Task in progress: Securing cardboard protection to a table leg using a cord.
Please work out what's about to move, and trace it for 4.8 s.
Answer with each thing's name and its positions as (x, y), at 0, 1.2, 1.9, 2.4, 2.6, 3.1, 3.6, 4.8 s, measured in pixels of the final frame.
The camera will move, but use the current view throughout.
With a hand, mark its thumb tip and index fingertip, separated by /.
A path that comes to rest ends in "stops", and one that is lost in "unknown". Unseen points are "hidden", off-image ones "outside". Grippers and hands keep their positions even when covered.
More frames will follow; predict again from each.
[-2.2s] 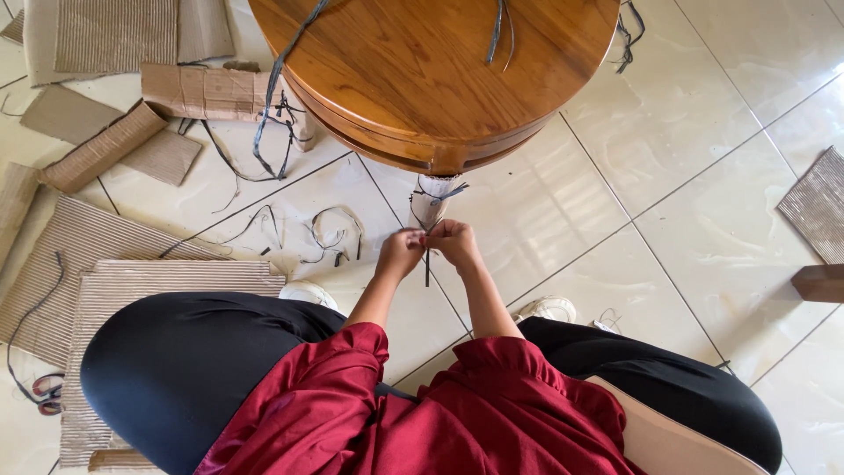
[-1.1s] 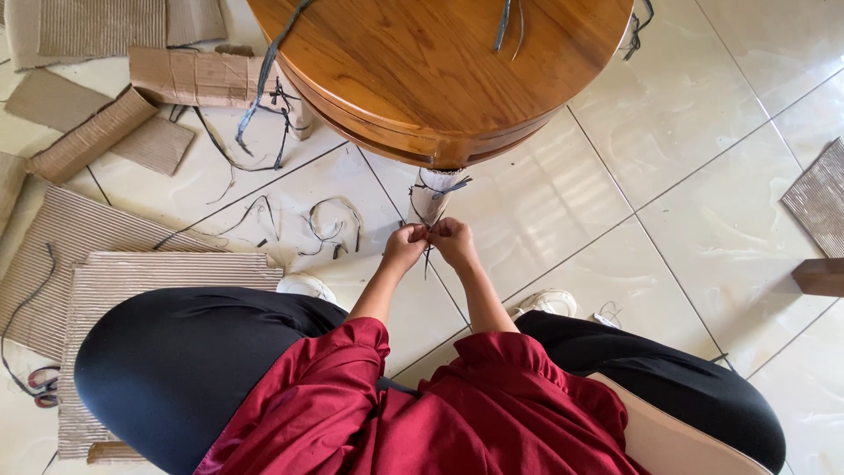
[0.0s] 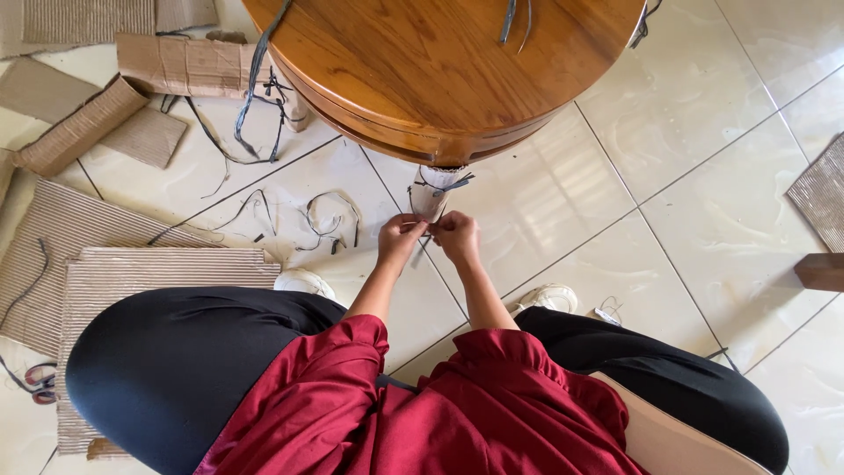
left hand: (426, 224)/(423, 218) (431, 229)/(424, 225) (381, 199)/(391, 201) (383, 197)/(389, 201) (408, 209)/(413, 213) (427, 225)/(427, 222) stops
right hand: (432, 231)/(438, 229) (428, 223)/(434, 216) (437, 238)/(439, 231) (461, 212)/(463, 207) (462, 213)/(464, 207) (461, 215)/(462, 208) (445, 215)/(447, 209) (427, 222)/(433, 217)

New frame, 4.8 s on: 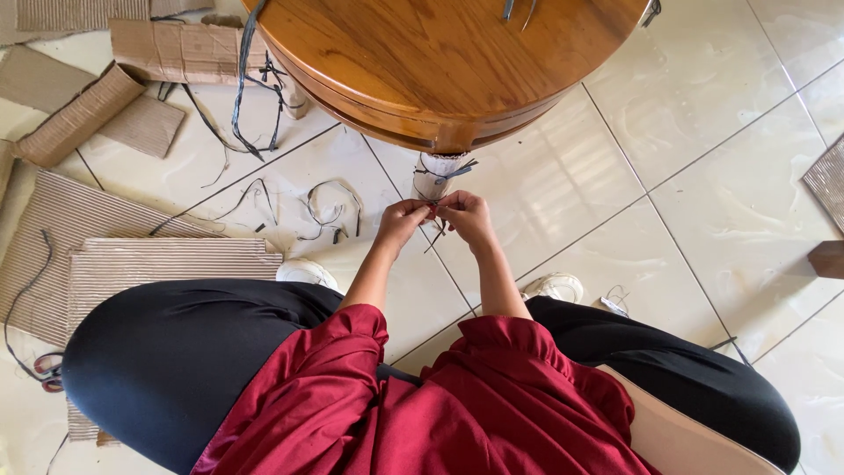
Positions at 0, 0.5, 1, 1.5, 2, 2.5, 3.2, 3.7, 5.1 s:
right hand: (433, 211)/(439, 205) (432, 212)/(437, 209) (431, 213)/(437, 209) (442, 210)/(446, 207) (441, 210)/(443, 209) (444, 219)/(446, 220) (438, 227)/(440, 228) (432, 231)/(436, 232) (427, 235)/(434, 238)

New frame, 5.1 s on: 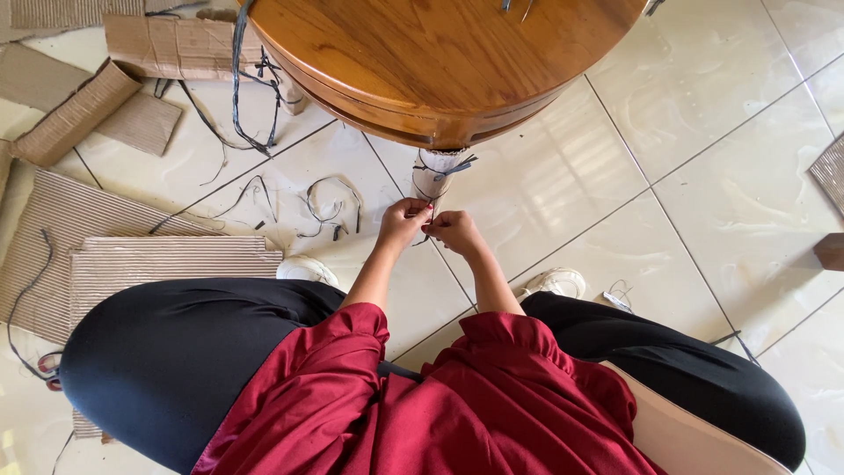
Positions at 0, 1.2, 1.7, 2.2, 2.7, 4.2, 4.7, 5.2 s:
right hand: (426, 229)/(433, 232) (425, 231)/(433, 235) (423, 232)/(432, 235) (423, 235)/(430, 238) (422, 238)/(430, 242) (429, 226)/(434, 221) (425, 210)/(430, 195) (434, 200)/(436, 195)

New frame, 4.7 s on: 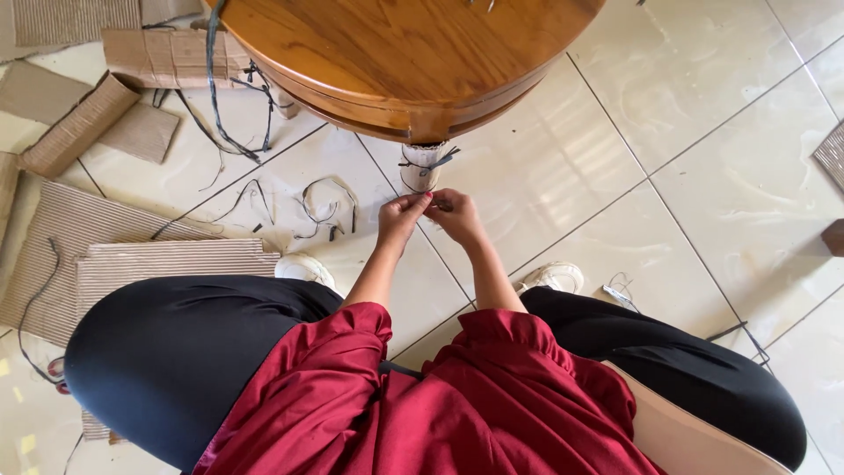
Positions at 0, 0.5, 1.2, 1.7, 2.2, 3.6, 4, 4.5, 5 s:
left hand: (432, 195)/(430, 198) (426, 198)/(426, 201) (419, 197)/(423, 199) (427, 200)/(422, 196) (428, 198)/(423, 195) (424, 206)/(424, 201) (394, 197)/(395, 193) (394, 228)/(382, 214) (394, 233)/(381, 218)
right hand: (423, 213)/(427, 198) (431, 202)/(433, 197) (440, 192)/(440, 195) (436, 213)/(433, 204) (422, 220)/(427, 215) (433, 208)/(429, 193) (455, 193)/(450, 198) (451, 275)/(451, 275) (454, 252)/(453, 250)

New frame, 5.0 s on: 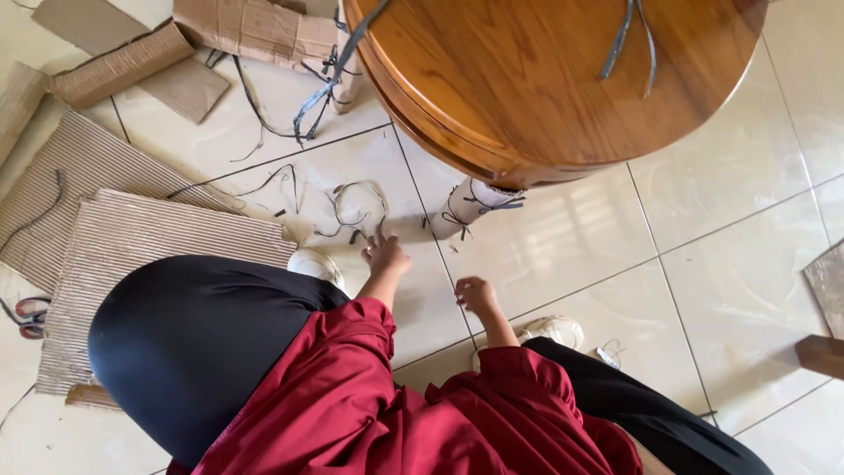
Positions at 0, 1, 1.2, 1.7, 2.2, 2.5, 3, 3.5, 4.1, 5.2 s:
dark plastic cord: (356, 206) (391, 212) (409, 224) (457, 261) (488, 200) (482, 221) (458, 218) (445, 207) (448, 243) (454, 241)
left hand: (404, 256)/(394, 238) (414, 296)/(423, 267) (447, 286)/(444, 278) (427, 257)/(425, 254) (450, 188)/(450, 174) (457, 186)/(467, 185) (448, 193)/(450, 195) (439, 181)/(441, 184) (432, 243)/(430, 243) (441, 249)/(439, 243)
right hand: (458, 290)/(457, 286) (454, 289)/(452, 284) (451, 285)/(445, 259) (479, 259)/(476, 259) (517, 215)/(519, 206) (492, 209)/(491, 202) (485, 211)/(485, 207) (471, 219)/(471, 217) (450, 258)/(453, 258) (448, 249)/(452, 246)

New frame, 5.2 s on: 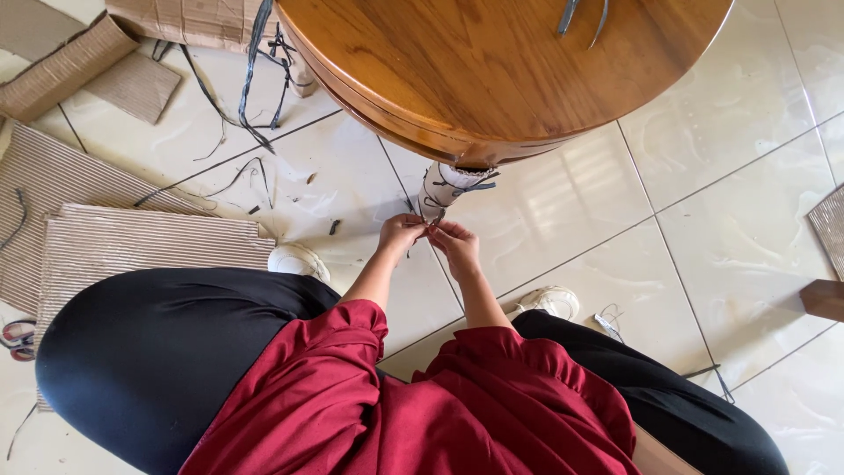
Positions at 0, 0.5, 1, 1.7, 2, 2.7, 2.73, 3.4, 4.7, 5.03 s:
left hand: (425, 227)/(423, 222) (426, 230)/(425, 224) (429, 231)/(426, 223) (422, 233)/(421, 240) (407, 209)/(415, 220) (429, 219)/(428, 220) (430, 222)/(429, 221) stops
right hand: (431, 228)/(435, 224) (433, 223)/(439, 224) (435, 222)/(435, 222) (429, 237)/(428, 247) (450, 220)/(447, 229) (452, 223)/(452, 236) (452, 223)/(452, 236) (439, 230)/(446, 244) (448, 234)/(447, 233) (438, 232)/(436, 228)

